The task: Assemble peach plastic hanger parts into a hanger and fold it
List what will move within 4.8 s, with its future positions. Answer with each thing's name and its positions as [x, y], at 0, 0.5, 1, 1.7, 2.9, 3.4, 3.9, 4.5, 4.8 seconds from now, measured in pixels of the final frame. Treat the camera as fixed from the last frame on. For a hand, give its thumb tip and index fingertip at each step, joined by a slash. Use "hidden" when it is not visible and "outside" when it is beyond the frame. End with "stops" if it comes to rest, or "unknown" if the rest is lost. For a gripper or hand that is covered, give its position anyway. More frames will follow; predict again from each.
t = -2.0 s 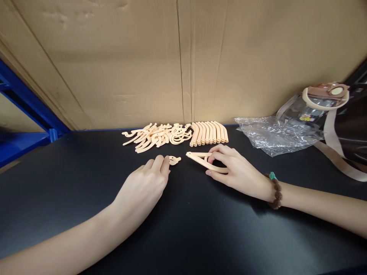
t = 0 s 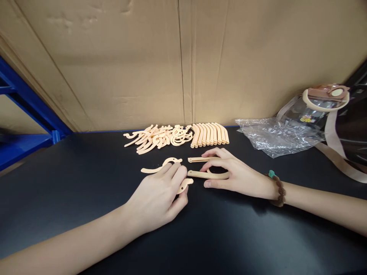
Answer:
peach folding hanger body with hook: [212, 170] [216, 175] [214, 175] [212, 167] [215, 159] [214, 160] [215, 163] [215, 166] [215, 166]
peach notched hanger extension: [183, 186] [183, 198] [179, 180] [183, 174] [185, 188] [189, 189] [190, 191] hidden hidden
left hand: [183, 185]/[182, 189] [190, 192]/[196, 185] [185, 176]/[179, 179] [184, 177]/[184, 184] [200, 193]/[179, 195] [196, 192]/[186, 194] [196, 192]/[182, 194] [191, 191]/[181, 192] [193, 191]/[183, 193]
right hand: [205, 188]/[203, 177] [213, 163]/[206, 161] [205, 184]/[208, 181] [206, 179]/[210, 181] [208, 185]/[207, 184] [206, 188]/[205, 187] [206, 190]/[205, 189] stops

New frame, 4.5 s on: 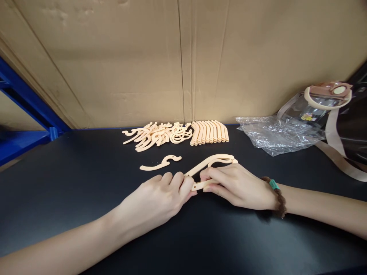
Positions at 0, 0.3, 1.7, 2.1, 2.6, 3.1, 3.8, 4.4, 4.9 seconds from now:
peach folding hanger body with hook: [214, 164] [215, 165] [220, 179] [230, 182] [230, 183] [227, 181] [223, 190] stops
peach notched hanger extension: hidden hidden hidden [157, 183] [175, 169] [197, 196] [194, 223] [193, 224] [190, 199]
left hand: [190, 189]/[180, 190] [192, 189]/[181, 191] [193, 198]/[183, 202] [179, 222]/[185, 226] [189, 207]/[201, 208] [182, 199]/[206, 204] [184, 217]/[211, 216] [196, 240]/[222, 207] [193, 221]/[222, 194]
right hand: [206, 186]/[206, 186] [206, 187]/[206, 188] [215, 165]/[203, 163] [217, 155]/[208, 149] [216, 157]/[214, 160] [216, 149]/[222, 161] [212, 158]/[221, 163] [209, 165]/[216, 171] [209, 164]/[214, 170]

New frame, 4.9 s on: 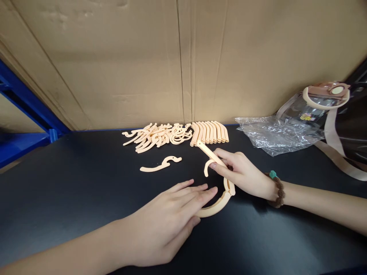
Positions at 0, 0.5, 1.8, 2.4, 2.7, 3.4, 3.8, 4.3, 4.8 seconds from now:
peach folding hanger body with hook: [226, 191] [223, 185] [191, 196] [183, 196] [183, 192] [183, 177] [181, 177] [178, 169] [183, 176]
peach notched hanger extension: [191, 199] [188, 181] [195, 176] [192, 172] [192, 171] [195, 166] stops
peach notched hanger extension: [162, 165] [162, 165] [162, 165] [162, 165] [162, 163] [161, 158] [168, 163] [193, 205] [171, 221]
left hand: [194, 222]/[223, 195] [195, 191]/[195, 174] [188, 184]/[194, 174] [184, 174]/[189, 169] [185, 170]/[186, 164] [162, 153]/[169, 150] [165, 153]/[174, 151] [197, 192]/[205, 179] [180, 167]/[190, 166]
right hand: [209, 165]/[214, 171] [210, 165]/[215, 171] [211, 186]/[214, 191] [212, 230]/[215, 216] [212, 215]/[216, 211] [207, 188]/[211, 189] [210, 201]/[195, 186] [214, 205]/[192, 195] [211, 226]/[190, 215]

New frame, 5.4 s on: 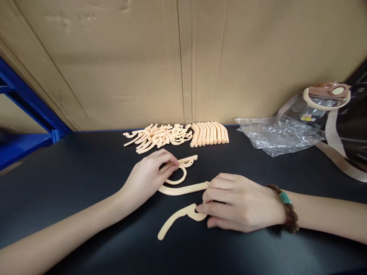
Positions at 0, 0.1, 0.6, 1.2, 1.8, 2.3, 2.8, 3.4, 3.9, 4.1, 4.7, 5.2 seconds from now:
peach folding hanger body with hook: [174, 179] [173, 178] [168, 175] [162, 167] [162, 172] stops
peach notched hanger extension: [183, 164] [180, 162] [178, 159] [175, 159] [172, 155] [172, 155] [167, 154] [164, 153] [161, 150] [161, 150] [164, 151] [165, 151]
peach notched hanger extension: [187, 211] [185, 211] [229, 207] [223, 203] [221, 177] [213, 183] [212, 183] [208, 186] [207, 190] [207, 187] [207, 192] [210, 195]
left hand: [177, 165]/[178, 167] [176, 163]/[175, 164] [169, 160]/[173, 161] [193, 200]/[196, 191] [187, 200]/[192, 202] [197, 197]/[190, 198] [193, 191]/[200, 179] [194, 192]/[199, 187] [196, 194]/[195, 195] [196, 192]/[195, 190] [196, 193]/[196, 194] [197, 196]/[198, 189]
right hand: [207, 222]/[203, 212] [209, 223]/[201, 210] [216, 174]/[214, 182] [212, 196]/[213, 187] [214, 177]/[216, 181] [213, 188]/[205, 185] [212, 188]/[201, 184] [210, 191]/[203, 189] [207, 199]/[201, 188] [208, 193]/[206, 190] [207, 199]/[217, 199] [205, 212]/[218, 201]

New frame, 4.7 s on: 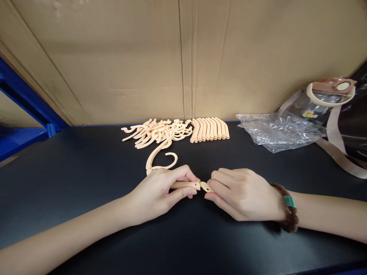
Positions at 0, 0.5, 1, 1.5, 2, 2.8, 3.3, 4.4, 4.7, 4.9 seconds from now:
peach folding hanger body with hook: [159, 167] [159, 166] [160, 166] [159, 166] [159, 167] [161, 167] [165, 177] [168, 183] stops
peach notched hanger extension: [163, 146] [164, 146] [164, 146] [166, 147] [168, 148] [170, 149] [171, 149] hidden hidden hidden
peach notched hanger extension: [208, 188] [210, 191] [210, 193] [209, 190] [209, 189] [214, 192] [214, 189] [200, 174] [198, 175] [195, 180]
left hand: [196, 189]/[196, 189] [197, 192]/[198, 185] [197, 191]/[198, 183] [197, 190]/[198, 189] [197, 190]/[198, 191] [196, 194]/[200, 192] [179, 159]/[177, 144] [174, 157]/[174, 156] [169, 155]/[167, 156] [169, 155]/[168, 156]
right hand: [208, 195]/[217, 195] [205, 208]/[218, 197] [204, 208]/[219, 199] [205, 196]/[214, 193] [206, 194]/[217, 194] [206, 199]/[211, 193] [206, 196]/[210, 192] [202, 203]/[202, 180] [204, 200]/[200, 185] [207, 203]/[198, 188]

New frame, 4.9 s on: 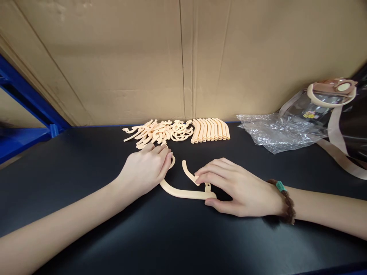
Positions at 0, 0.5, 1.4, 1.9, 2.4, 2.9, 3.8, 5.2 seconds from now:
peach folding hanger body with hook: [167, 182] [172, 177] [179, 174] [183, 175] [186, 176] [194, 175] [199, 172] [198, 174]
peach notched hanger extension: hidden hidden hidden [182, 156] [188, 158] [190, 162] hidden hidden
peach notched hanger extension: [195, 180] [188, 188] hidden hidden hidden [204, 163] [185, 172] [186, 177]
left hand: [170, 155]/[168, 156] [170, 153]/[168, 156] [162, 161]/[176, 155] [168, 158]/[180, 150] [173, 159]/[179, 153] [181, 166]/[184, 155] [190, 182]/[190, 153] [192, 186]/[191, 163]
right hand: [207, 203]/[198, 188] [213, 196]/[196, 196] [213, 191]/[198, 191] [212, 185]/[195, 181] [210, 181]/[197, 175] [215, 169]/[212, 169] [213, 183]/[192, 164] [206, 190]/[192, 164]

